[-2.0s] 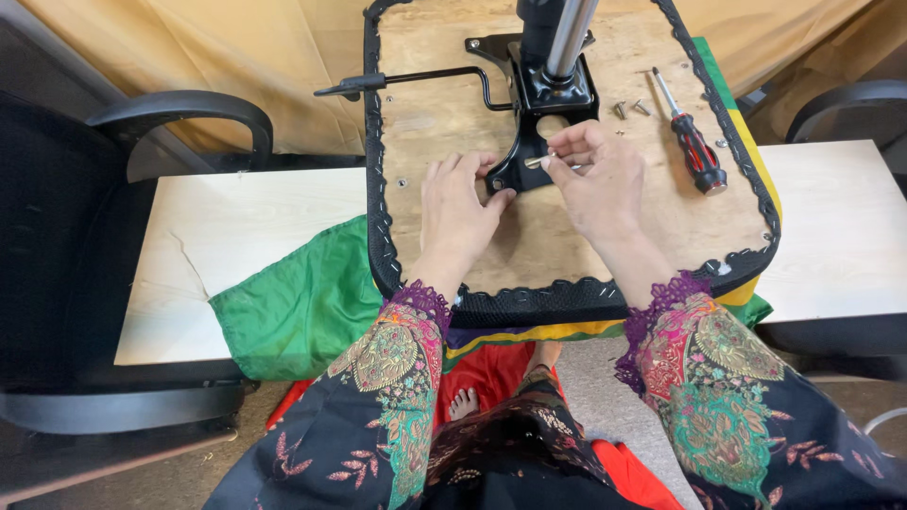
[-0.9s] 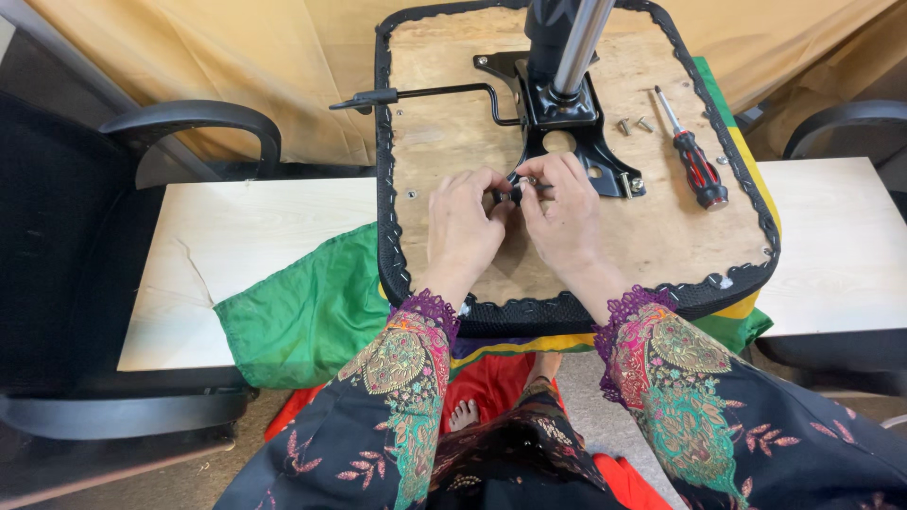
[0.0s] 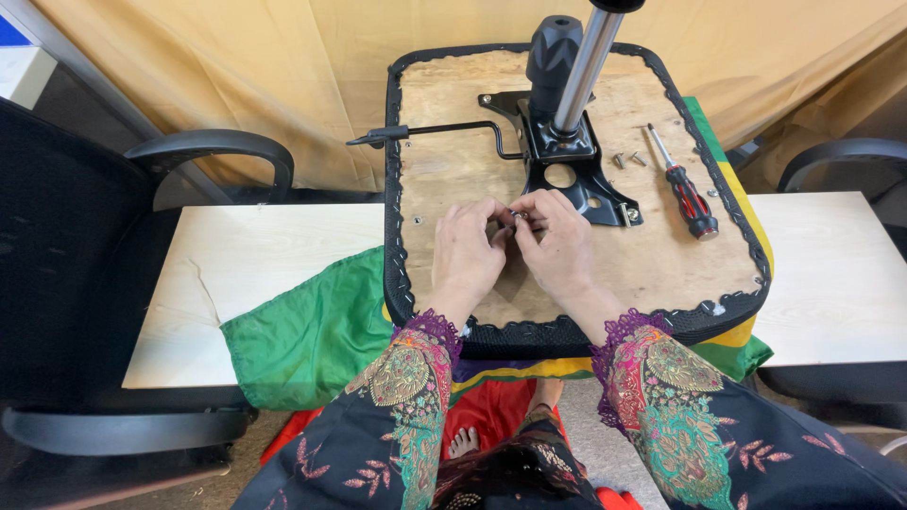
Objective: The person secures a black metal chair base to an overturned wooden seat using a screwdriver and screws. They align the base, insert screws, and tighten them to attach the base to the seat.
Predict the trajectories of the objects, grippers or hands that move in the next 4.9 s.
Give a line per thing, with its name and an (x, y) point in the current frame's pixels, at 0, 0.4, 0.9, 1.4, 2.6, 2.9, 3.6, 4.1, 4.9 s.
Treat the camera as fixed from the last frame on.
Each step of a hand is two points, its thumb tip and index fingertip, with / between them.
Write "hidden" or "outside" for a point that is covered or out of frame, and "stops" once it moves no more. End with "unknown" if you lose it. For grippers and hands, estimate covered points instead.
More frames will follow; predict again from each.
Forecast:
red and black screwdriver: (682, 184) (682, 184) (682, 184) (682, 184) (682, 184) (682, 184) (674, 182) (705, 125) (531, 148)
right hand: (520, 217)/(517, 210) (538, 209)/(544, 197) (524, 215)/(528, 199) (520, 218)/(510, 208) (528, 220)/(521, 195) (578, 215)/(583, 197) (679, 216)/(705, 188) (704, 156)/(729, 134) (525, 134)/(543, 118)

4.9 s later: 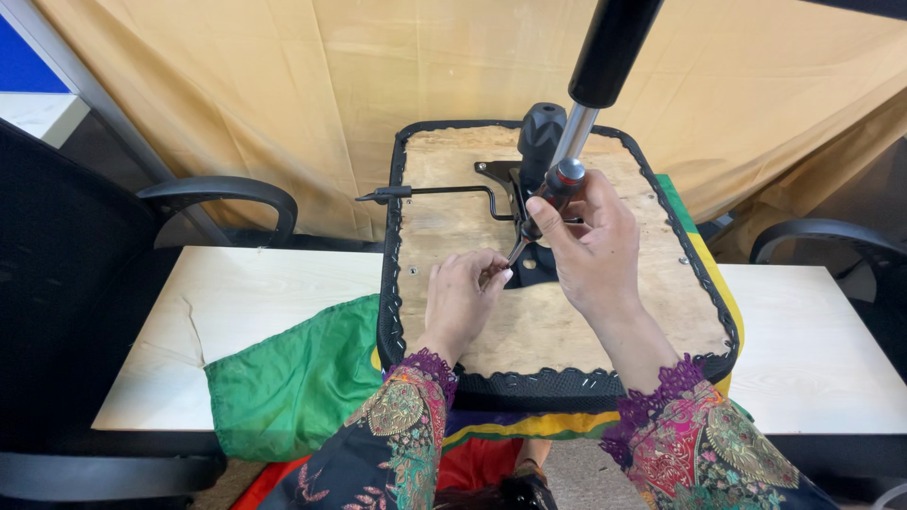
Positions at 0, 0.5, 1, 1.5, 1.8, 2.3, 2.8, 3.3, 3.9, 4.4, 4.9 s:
red and black screwdriver: (539, 215) (517, 207) (518, 210) (513, 208) (515, 206) (517, 205) (514, 203) (514, 208) (509, 207) stops
right hand: (532, 201)/(547, 188) (502, 200)/(526, 140) (522, 180)/(531, 139) (519, 185)/(525, 142) (498, 181)/(520, 139) (520, 171)/(527, 133) (518, 169)/(519, 131) (499, 170)/(515, 132) (486, 176)/(509, 138) (506, 173)/(509, 128) (485, 174)/(514, 137)

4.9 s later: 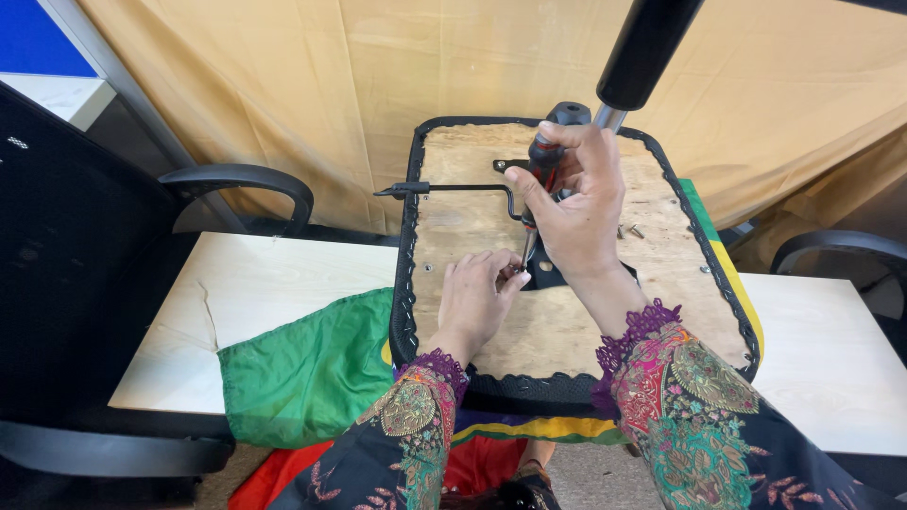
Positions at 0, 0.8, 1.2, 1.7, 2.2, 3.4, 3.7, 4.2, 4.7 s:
right hand: (510, 174)/(542, 138) (527, 183)/(563, 137) (554, 180)/(570, 129) (539, 177)/(577, 137) (535, 185)/(552, 132) (534, 171)/(542, 132) (546, 159)/(561, 130) (536, 175)/(546, 136) (511, 191)/(541, 149)

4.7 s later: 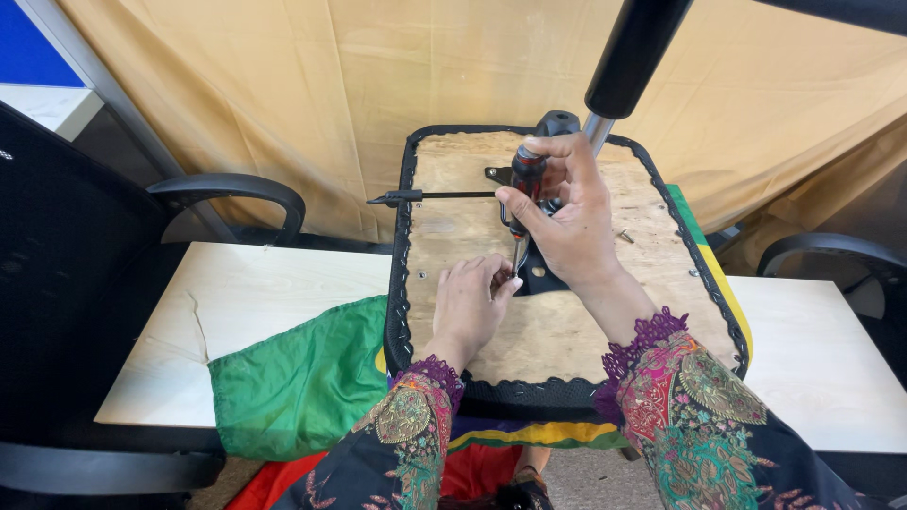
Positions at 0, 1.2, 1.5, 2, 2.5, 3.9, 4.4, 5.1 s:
right hand: (502, 194)/(531, 153) (522, 193)/(545, 147) (509, 202)/(545, 161) (496, 222)/(502, 174) (516, 209)/(520, 159) (517, 194)/(529, 149) (501, 205)/(525, 163) (499, 200)/(514, 164)

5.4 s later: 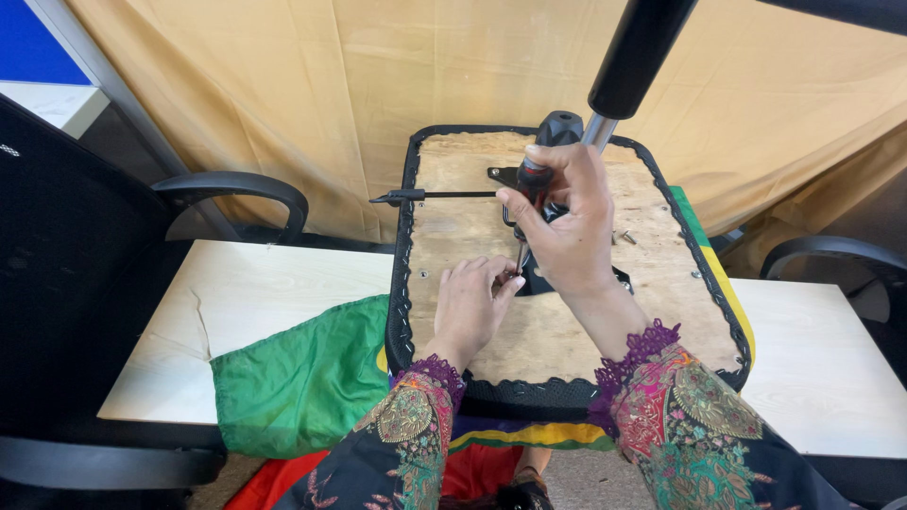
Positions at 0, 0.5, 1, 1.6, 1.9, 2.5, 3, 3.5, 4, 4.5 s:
right hand: (501, 193)/(529, 160) (508, 200)/(526, 154) (534, 198)/(541, 145) (526, 196)/(561, 153) (542, 195)/(558, 146) (536, 192)/(548, 140) (516, 200)/(553, 159) (543, 201)/(563, 155) stops

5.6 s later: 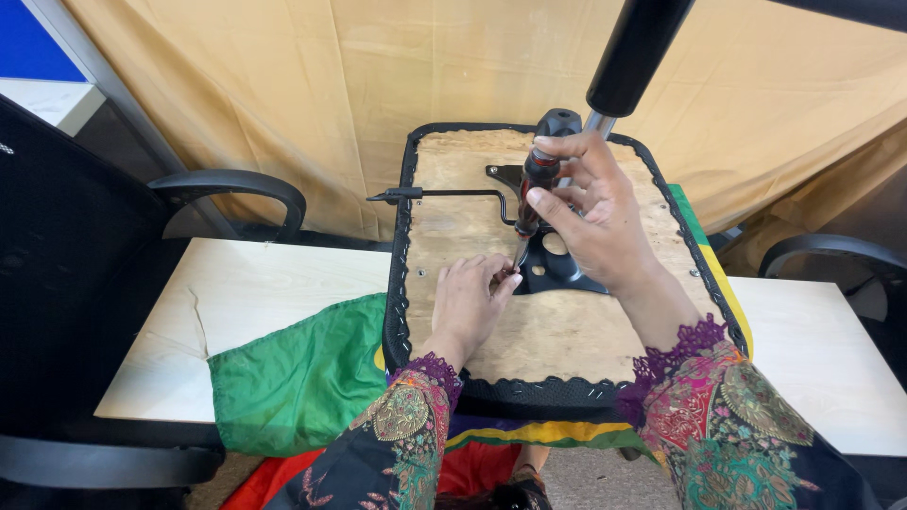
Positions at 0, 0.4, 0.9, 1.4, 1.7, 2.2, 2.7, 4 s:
red and black screwdriver: (530, 211) (515, 212) (530, 214) (532, 212) (534, 218) (535, 214) (561, 201) (535, 214)
right hand: (527, 198)/(541, 152) (495, 197)/(525, 163) (528, 200)/(555, 155) (544, 194)/(565, 155) (523, 195)/(556, 165) (533, 207)/(560, 154) (561, 193)/(611, 148) (542, 195)/(559, 156)

